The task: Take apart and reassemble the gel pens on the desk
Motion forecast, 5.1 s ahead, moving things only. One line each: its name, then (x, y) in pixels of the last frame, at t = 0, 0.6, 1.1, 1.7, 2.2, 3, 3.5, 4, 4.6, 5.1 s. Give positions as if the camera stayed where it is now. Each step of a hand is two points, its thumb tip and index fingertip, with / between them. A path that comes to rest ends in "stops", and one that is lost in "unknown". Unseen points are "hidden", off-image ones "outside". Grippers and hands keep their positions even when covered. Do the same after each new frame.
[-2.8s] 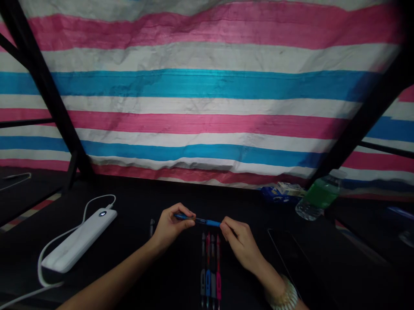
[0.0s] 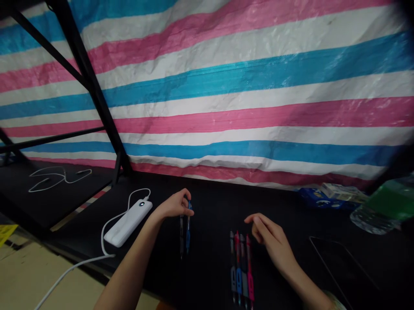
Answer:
blue gel pen: (188, 229) (195, 220) stops
clear gel pen with gray grip: (233, 265) (233, 265) (232, 265) (226, 226) (228, 230) (227, 224) (227, 224) (226, 225) (227, 222) (228, 214)
left hand: (194, 214)/(190, 201) (216, 227)/(223, 222) (226, 248)/(233, 258) (229, 228)/(234, 225) (228, 231)/(222, 234) (223, 225)/(219, 226) (224, 224)/(219, 226) (224, 230)/(225, 226) (221, 220)/(225, 222) (219, 211)/(218, 208)
right hand: (253, 215)/(246, 223) (261, 212)/(253, 218) (268, 209)/(259, 217) (242, 232)/(235, 234) (243, 233)/(244, 240) (246, 220)/(249, 237) (243, 225)/(245, 229) (243, 225)/(245, 234) (246, 226)/(250, 227) (257, 222)/(260, 221)

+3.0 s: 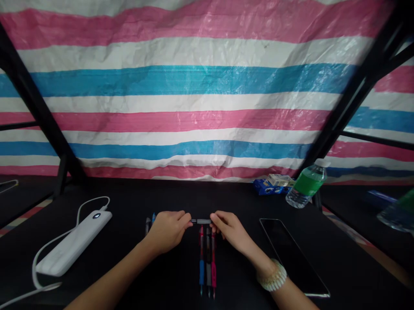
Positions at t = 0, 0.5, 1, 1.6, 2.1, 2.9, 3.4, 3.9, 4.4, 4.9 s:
clear gel pen with gray grip: (193, 221) (193, 221) (192, 222) (192, 219) (194, 211) (192, 206) (193, 208) (197, 210) (196, 211) (196, 207)
left hand: (190, 222)/(186, 225) (190, 222)/(186, 225) (190, 227)/(191, 223) (187, 218)/(191, 219) (185, 210)/(185, 207) (179, 206)/(179, 201) (181, 205)/(180, 200) (187, 211)/(184, 207) stops
right hand: (210, 214)/(213, 229) (207, 219)/(210, 223) (207, 219)/(209, 227) (209, 220)/(213, 220) (218, 214)/(221, 213) (227, 211)/(231, 210) (227, 211)/(231, 209) (212, 213)/(217, 210) (212, 214)/(212, 199) (213, 213)/(214, 207)

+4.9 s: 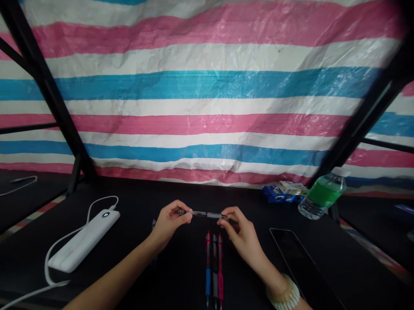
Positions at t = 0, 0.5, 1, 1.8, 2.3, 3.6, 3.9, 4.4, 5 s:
clear gel pen with gray grip: (203, 214) (203, 221) (202, 221) (203, 226) (189, 232) (174, 222) (165, 227) (161, 231) (165, 224)
left hand: (193, 217)/(189, 214) (196, 222)/(191, 218) (195, 221)/(190, 217) (196, 227)/(191, 226) (191, 212)/(186, 201) (179, 201)/(175, 195) (178, 204)/(173, 198) (176, 212)/(172, 205) (200, 246)/(208, 244)
right hand: (221, 221)/(222, 214) (225, 220)/(226, 232) (220, 227)/(225, 239) (219, 224)/(230, 245) (229, 215)/(215, 226) (226, 214)/(217, 226) (226, 215)/(217, 226) (225, 215)/(217, 226) (232, 210)/(224, 219)

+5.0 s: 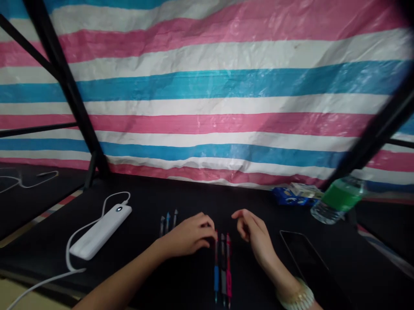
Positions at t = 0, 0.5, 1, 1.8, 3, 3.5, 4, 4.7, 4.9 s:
red gel pen with blue grip: (216, 265) (214, 244) (212, 228) (210, 229) (208, 225) (210, 226) (212, 216) (214, 209) (214, 209)
left hand: (209, 243)/(217, 241) (211, 238)/(215, 243) (213, 231)/(211, 229) (208, 227)/(203, 234) (204, 225)/(200, 228) (206, 230)/(206, 224) (198, 215)/(202, 215) (195, 209)/(195, 207) (195, 210)/(195, 207)
right hand: (242, 208)/(233, 218) (239, 210)/(230, 221) (222, 234)/(219, 238) (218, 234)/(217, 228) (223, 226)/(222, 226) (225, 223)/(224, 232) (233, 217)/(232, 218) (244, 212)/(245, 214) (244, 212)/(245, 214)

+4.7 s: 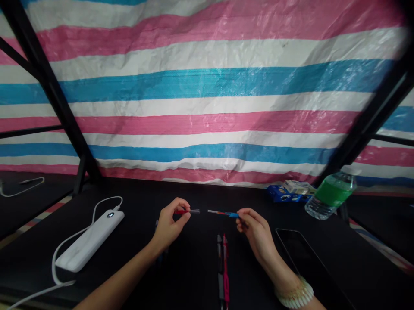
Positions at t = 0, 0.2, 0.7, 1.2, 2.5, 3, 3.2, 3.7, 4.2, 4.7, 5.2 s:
red gel pen with blue grip: (208, 211) (209, 211) (206, 213) (206, 215) (207, 224) (205, 222) (205, 223) (205, 223) (206, 226) (201, 225) (181, 224)
left hand: (189, 212)/(189, 210) (189, 213)/(190, 210) (190, 214)/(191, 211) (191, 215)/(192, 212) (202, 224)/(200, 223) (199, 222)/(197, 221) (199, 223)/(198, 222) (199, 222)/(198, 222) (196, 223)/(206, 224) (200, 226)/(195, 205) (184, 202)/(181, 191)
right hand: (239, 213)/(240, 215) (238, 212)/(240, 214) (236, 213)/(237, 215) (235, 213)/(236, 214) (225, 220)/(223, 230) (221, 226)/(219, 221) (224, 224)/(224, 232) (221, 228)/(220, 227) (221, 224)/(231, 243) (220, 224)/(225, 249) (226, 219)/(220, 224)

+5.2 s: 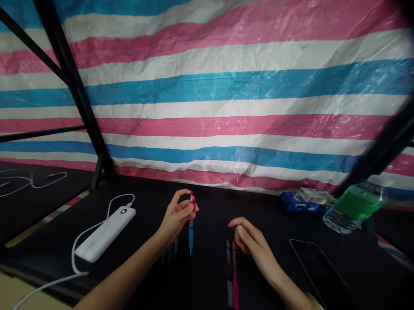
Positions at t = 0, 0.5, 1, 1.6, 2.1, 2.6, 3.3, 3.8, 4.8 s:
red gel pen with blue grip: (191, 225) (190, 227) (190, 226) (186, 225) (184, 228) (180, 233) (186, 219) stops
black gel pen with gray grip: (229, 277) (229, 277) (229, 277) (229, 277) (229, 277) (229, 277) (225, 281) (217, 236) (212, 236)
left hand: (195, 204)/(191, 193) (194, 204)/(190, 198) (194, 205)/(190, 198) (191, 203)/(187, 199) (190, 209)/(188, 202) (185, 213)/(186, 204) (222, 267)/(231, 278) (213, 234)/(218, 233) (210, 234)/(207, 241)
right hand: (237, 224)/(230, 229) (236, 223)/(230, 229) (234, 223)/(229, 229) (235, 224)/(230, 230) (235, 224)/(229, 230) (237, 224)/(231, 228) (247, 217)/(243, 223) (228, 238)/(224, 247) (224, 239)/(223, 240)

